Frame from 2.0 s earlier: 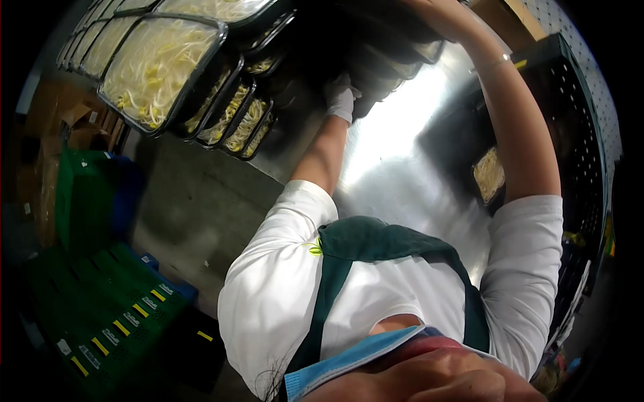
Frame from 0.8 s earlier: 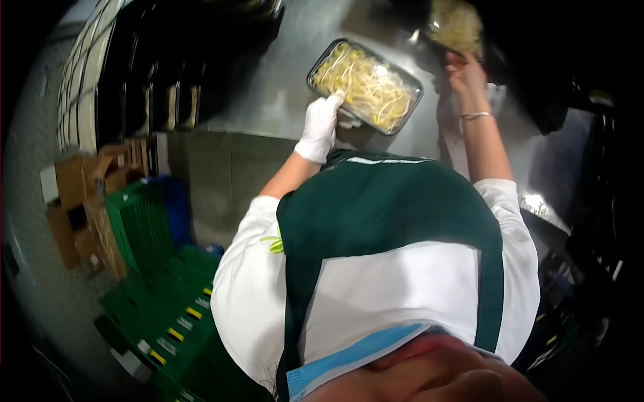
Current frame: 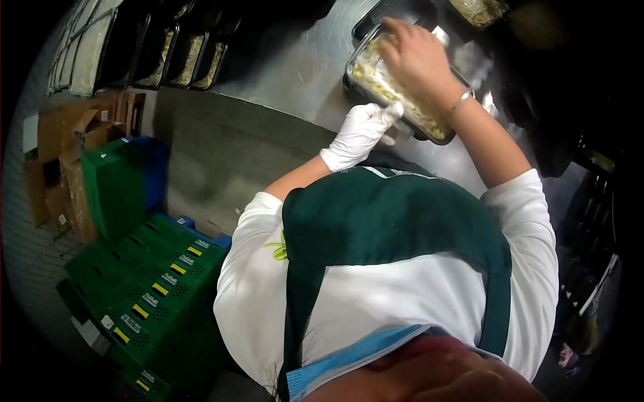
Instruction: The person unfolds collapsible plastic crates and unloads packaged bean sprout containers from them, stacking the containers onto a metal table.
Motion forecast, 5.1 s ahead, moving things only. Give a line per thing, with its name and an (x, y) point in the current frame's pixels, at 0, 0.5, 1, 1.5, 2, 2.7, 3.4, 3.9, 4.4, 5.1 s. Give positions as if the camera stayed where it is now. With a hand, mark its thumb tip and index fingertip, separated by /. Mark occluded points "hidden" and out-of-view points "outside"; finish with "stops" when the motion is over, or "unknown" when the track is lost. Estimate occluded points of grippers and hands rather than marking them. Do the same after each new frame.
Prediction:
bean sprout container: (387, 100) (387, 104) (303, 39) (294, 36) hidden hidden hidden hidden hidden hidden
bean sprout container: (402, 82) (396, 81) (287, 11) (274, 9) (311, 12) stops
bean sprout container: (390, 14) (390, 14) (389, 33) (398, 52) outside outside outside outside outside hidden
bean sprout container: (478, 10) (478, 10) (478, 10) (478, 10) (478, 10) (478, 10) (454, 31) (418, 77) outside outside
bean sprout container: hidden hidden hidden hidden hidden (376, 44) outside outside outside hidden
bean sprout container: hidden hidden hidden hidden hidden hidden hidden hidden (517, 106) (452, 117)
bean sprout container: hidden hidden hidden hidden hidden hidden hidden hidden (559, 165) (572, 156)
left hand: (396, 111)/(400, 125) (375, 102)/(379, 99) (271, 38)/(279, 39) (254, 16)/(263, 23) (226, 5)/(257, 10) (356, 59)/(354, 74) (335, 43)/(340, 60) (394, 93)/(385, 116) outside/(297, 42) (437, 123)/(439, 125)
right hand: (384, 46)/(390, 20) (364, 41)/(373, 14) (413, 39)/(368, 12) (426, 70)/(400, 21) (368, 26)/outside (460, 76)/(456, 61) (475, 58)/(478, 67) (489, 129)/(486, 116) (525, 98)/(545, 104) (569, 143)/(594, 146)

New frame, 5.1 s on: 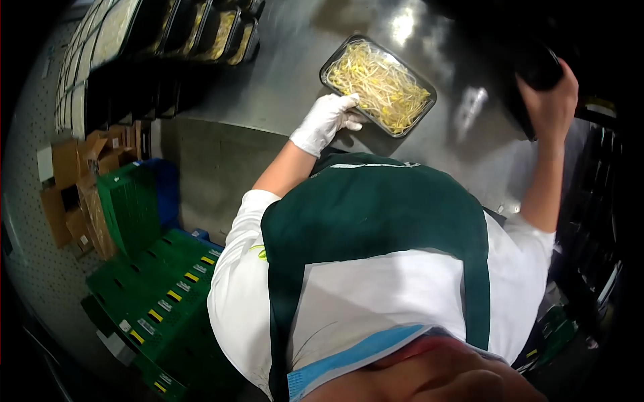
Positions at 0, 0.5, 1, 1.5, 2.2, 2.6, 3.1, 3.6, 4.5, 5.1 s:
black perforated plastic crate: (533, 35) (533, 35) (533, 35) (533, 35) hidden (568, 65) stops
bean sprout container: (377, 85) (266, 113) (229, 95) stops
bean sprout container: (538, 85) (247, 104) (198, 94) stops
bean sprout container: hidden (526, 59) (526, 59) (573, 88) (548, 91) (477, 80) (381, 91) (344, 94) (170, 93) (170, 93)
bean sprout container: hidden hidden hidden hidden (559, 150) (552, 165) (506, 157) (371, 89) (133, 97) (133, 97)
bean sprout container: hidden hidden hidden hidden hidden hidden hidden hidden (509, 97) (496, 99)
left hand: (355, 96)/(364, 97) (239, 128)/(248, 125) (230, 132)/(245, 145) (384, 69)/(389, 81) (548, 68)/(535, 57) (470, 79)/(468, 76) (379, 141)/(380, 153) (353, 109)/(365, 112) (267, 116)/(278, 124) (436, 107)/(443, 127)
right hand: (525, 68)/(557, 56) (295, 136)/(273, 136) (272, 124)/(254, 115) (551, 120)/(551, 116) (607, 142)/(605, 141) (531, 149)/(562, 150) (538, 190)/(525, 172) (426, 119)/(445, 92) (495, 108)/(498, 64) (495, 121)/(503, 77)

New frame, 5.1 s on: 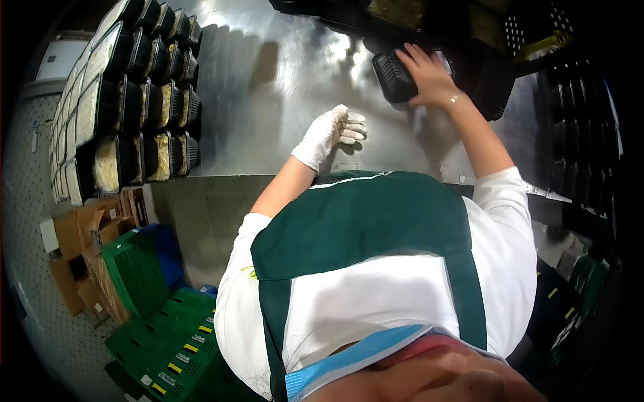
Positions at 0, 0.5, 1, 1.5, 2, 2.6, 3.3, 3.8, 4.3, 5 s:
bean sprout container: (408, 75) (350, 101) (99, 186) (86, 173) stops
bean sprout container: (491, 90) (491, 90) (468, 85) (435, 84) (307, 106) (293, 126) (279, 131) (261, 137) (293, 124) (219, 47)
bean sprout container: hidden hidden hidden hidden hidden (289, 103) (266, 113) (254, 130) (285, 109) (215, 36)
bean sprout container: hidden hidden hidden hidden hidden hidden (411, 41) (275, 104) (285, 89) (208, 15)
left hand: (345, 107)/(361, 123) (326, 133)/(324, 114) (86, 204)/(89, 202) (242, 132)/(245, 131) (307, 119)/(323, 135) (274, 112)/(293, 121) (265, 143)/(279, 160) (260, 127)/(284, 131) (296, 136)/(309, 135) (216, 45)/(222, 43)
right hand: (413, 96)/(399, 51) (376, 74)/(354, 79) (505, 73)/(516, 74) (453, 74)/(488, 70) (415, 37)/(414, 43) (347, 81)/(355, 73) (395, 41)/(415, 18) (327, 44)/(322, 38) (255, 87)/(246, 61) (219, 28)/(193, 19)

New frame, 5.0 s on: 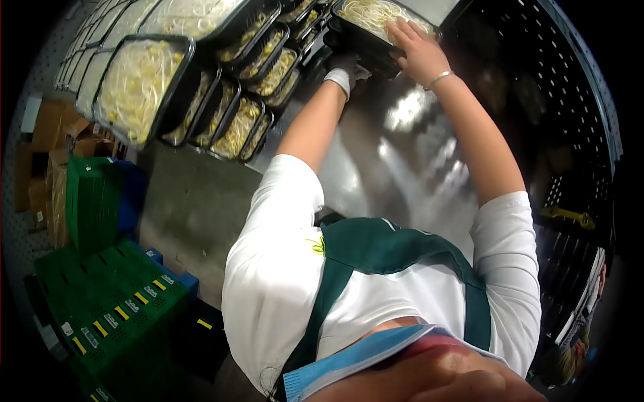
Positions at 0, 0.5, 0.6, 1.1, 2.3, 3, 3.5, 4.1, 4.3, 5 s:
bean sprout container: (364, 58) (371, 29) (371, 29) hidden hidden hidden hidden hidden hidden hidden
bean sprout container: (370, 45) (374, 20) (374, 20) hidden hidden hidden hidden hidden hidden hidden
bean sprout container: (382, 22) outside outside outside hidden hidden hidden hidden hidden hidden
bean sprout container: hidden hidden (480, 63) (418, 149) (392, 1) (413, 6) stops
bean sprout container: hidden hidden hidden (488, 90) outside outside outside outside outside outside
bean sprout container: hidden hidden hidden hidden hidden (488, 86) (462, 117) (446, 140) stops
left hand: (356, 51)/(361, 52) (404, 68)/(408, 84) (433, 98)/(433, 113) (411, 163)/(411, 181) outside outside outside outside (426, 33)/(434, 23) (369, 111)/(359, 85)
right hand: (398, 52)/(387, 22) (485, 59)/(481, 63) (488, 53)/(482, 54) (524, 112)/(516, 112) (438, 2)/(434, 2) (487, 105)/(493, 108) (480, 147)/(482, 144) (474, 66)/(494, 53) outside (430, 23)/(432, 24)

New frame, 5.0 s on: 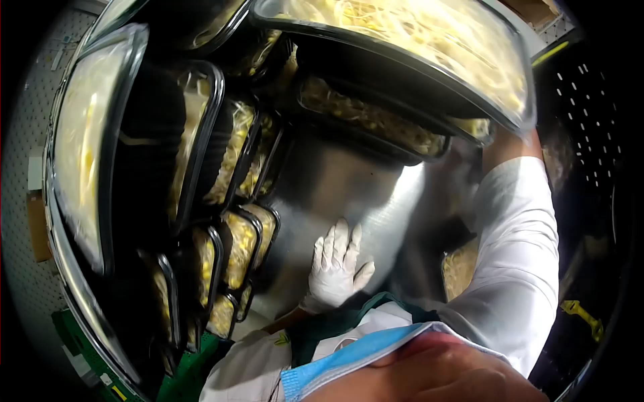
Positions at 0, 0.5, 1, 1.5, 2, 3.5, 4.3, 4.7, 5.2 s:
bean sprout container: (461, 269) (461, 269) (461, 269) (461, 269) (461, 269) (417, 278) (384, 218) (399, 221) (399, 221)
bean sprout container: hidden hidden (609, 180) hidden (404, 12) hidden hidden hidden hidden
bean sprout container: (556, 161) (556, 161) (556, 161) (556, 161) (556, 161) (556, 161) (557, 160) (463, 314) (354, 204)
bean sprout container: hidden hidden hidden hidden hidden (557, 316) (372, 245) (437, 317) (437, 317)
left hand: (371, 263)/(357, 228) (370, 266)/(359, 234) (378, 314)/(384, 273) unknown
right hand: (462, 62)/(464, 63) (451, 37)/(454, 35) unknown

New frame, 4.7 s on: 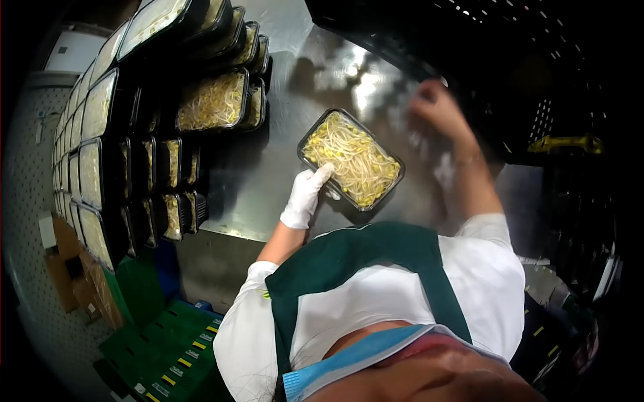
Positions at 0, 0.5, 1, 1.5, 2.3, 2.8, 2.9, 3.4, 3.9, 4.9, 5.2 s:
black perforated plastic crate: (483, 55) (483, 55) (483, 55) (483, 55) (483, 55) (483, 55) (483, 55) (483, 55) (483, 55) (465, 42) (494, 66)
bean sprout container: (350, 159) (195, 98) (195, 92) hidden hidden hidden hidden hidden hidden hidden hidden
bean sprout container: hidden (453, 85) (343, 162) (192, 145) hidden hidden hidden hidden hidden hidden hidden
bean sprout container: hidden hidden (367, 20) (175, 114) hidden hidden hidden hidden hidden hidden hidden
bean sprout container: hidden hidden hidden (389, 36) (153, 90) (143, 77) (143, 77) (143, 77) hidden hidden hidden
bean sprout container: hidden hidden hidden hidden (529, 75) (501, 110) (440, 136) (360, 186) (292, 223) (260, 198) (260, 198)
bean sprout container: hidden hidden hidden hidden hidden hidden hidden (453, 53) (338, 188) (221, 162) (221, 162)
left hand: (330, 164)/(336, 173) (166, 118)/(180, 119) (321, 187)/(335, 203) (138, 145)/(143, 140) (135, 132)/(149, 106) (283, 176)/(291, 173) (334, 195)/(340, 189) (326, 198)/(335, 216) (310, 226)/(318, 222) (243, 198)/(260, 202) (346, 217)/(353, 214)
right hand: (413, 96)/(421, 97) (456, 55)/(463, 46) (354, 25)/(372, 10) (377, 31)/(389, 13) (518, 57)/(530, 51) (534, 98)/(536, 99) (493, 123)/(496, 125) (469, 60)/(480, 62) (339, 169)/(339, 158) (569, 145)/(561, 139) (520, 205)/(522, 200)

